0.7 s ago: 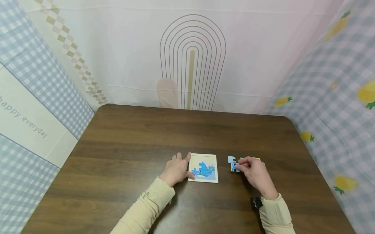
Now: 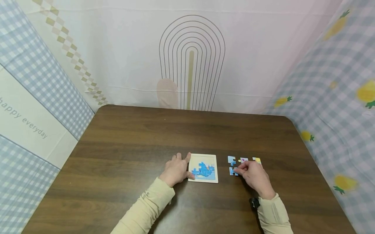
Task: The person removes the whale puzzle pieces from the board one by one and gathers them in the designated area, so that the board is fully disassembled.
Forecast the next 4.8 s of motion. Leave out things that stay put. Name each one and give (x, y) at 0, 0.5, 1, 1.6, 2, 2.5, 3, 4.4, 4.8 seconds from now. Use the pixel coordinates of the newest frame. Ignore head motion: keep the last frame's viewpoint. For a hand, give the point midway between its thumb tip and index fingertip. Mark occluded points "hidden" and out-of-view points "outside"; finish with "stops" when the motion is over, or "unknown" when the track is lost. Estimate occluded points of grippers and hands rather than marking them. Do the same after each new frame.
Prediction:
right hand: (237, 171) (237, 171) (236, 172) (236, 172) (233, 170) (227, 168) (209, 166) (205, 167) (205, 167)

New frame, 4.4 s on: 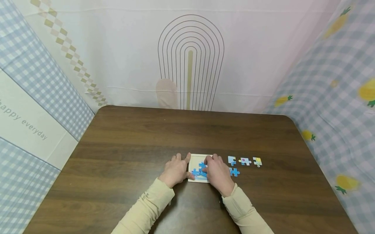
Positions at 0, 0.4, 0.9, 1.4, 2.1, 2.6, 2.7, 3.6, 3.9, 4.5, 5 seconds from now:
blue whale-body puzzle piece: (203, 167) (203, 167) (203, 167) (203, 167) (203, 167) (240, 161) (244, 164) (247, 173) stops
right hand: (206, 167) (205, 168) (205, 167) (206, 167) (207, 168) (243, 160) (247, 162) (250, 171) stops

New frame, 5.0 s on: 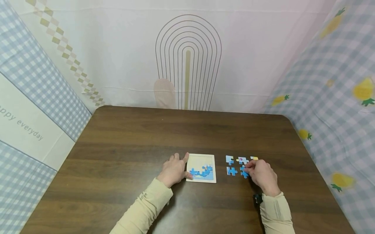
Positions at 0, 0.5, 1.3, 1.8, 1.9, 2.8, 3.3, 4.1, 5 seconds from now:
light blue edge puzzle piece: (209, 168) (209, 168) (209, 168) (208, 168) (208, 168) (208, 168) (208, 167) (211, 165) (257, 172)
right hand: (247, 170) (237, 163) (214, 165) (211, 168) (211, 168) (211, 168) (212, 169) (215, 165) (263, 171)

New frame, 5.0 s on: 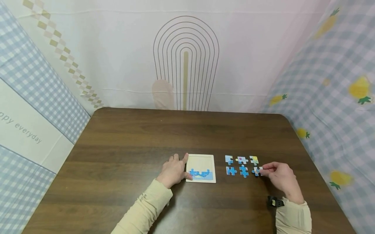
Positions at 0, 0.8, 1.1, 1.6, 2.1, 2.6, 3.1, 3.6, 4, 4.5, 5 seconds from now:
right hand: (262, 170) (261, 171) (261, 171) (260, 171) (260, 171) (244, 162) (218, 164) (199, 171) (196, 174) stops

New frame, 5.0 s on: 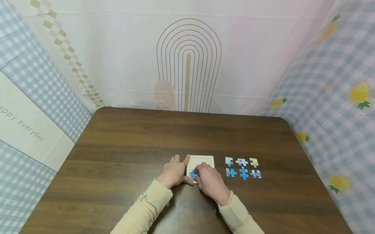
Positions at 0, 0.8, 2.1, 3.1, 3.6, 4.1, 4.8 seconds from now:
blue corner puzzle piece: (193, 175) (193, 176) (194, 175) (232, 180) (233, 184) stops
right hand: (196, 176) (195, 176) (195, 176) (233, 177) (235, 182) stops

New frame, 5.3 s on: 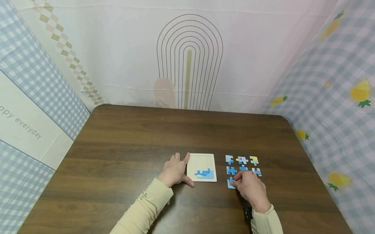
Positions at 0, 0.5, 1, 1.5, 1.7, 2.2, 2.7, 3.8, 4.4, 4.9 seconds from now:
blue whale-belly puzzle piece: (201, 175) (201, 175) (201, 175) (200, 175) (201, 175) (201, 174) (201, 174) (200, 174) (213, 168) (249, 179)
right hand: (235, 183) (232, 180) (207, 172) (202, 175) (203, 175) (203, 175) (203, 175) (201, 175) (217, 168) (252, 176)

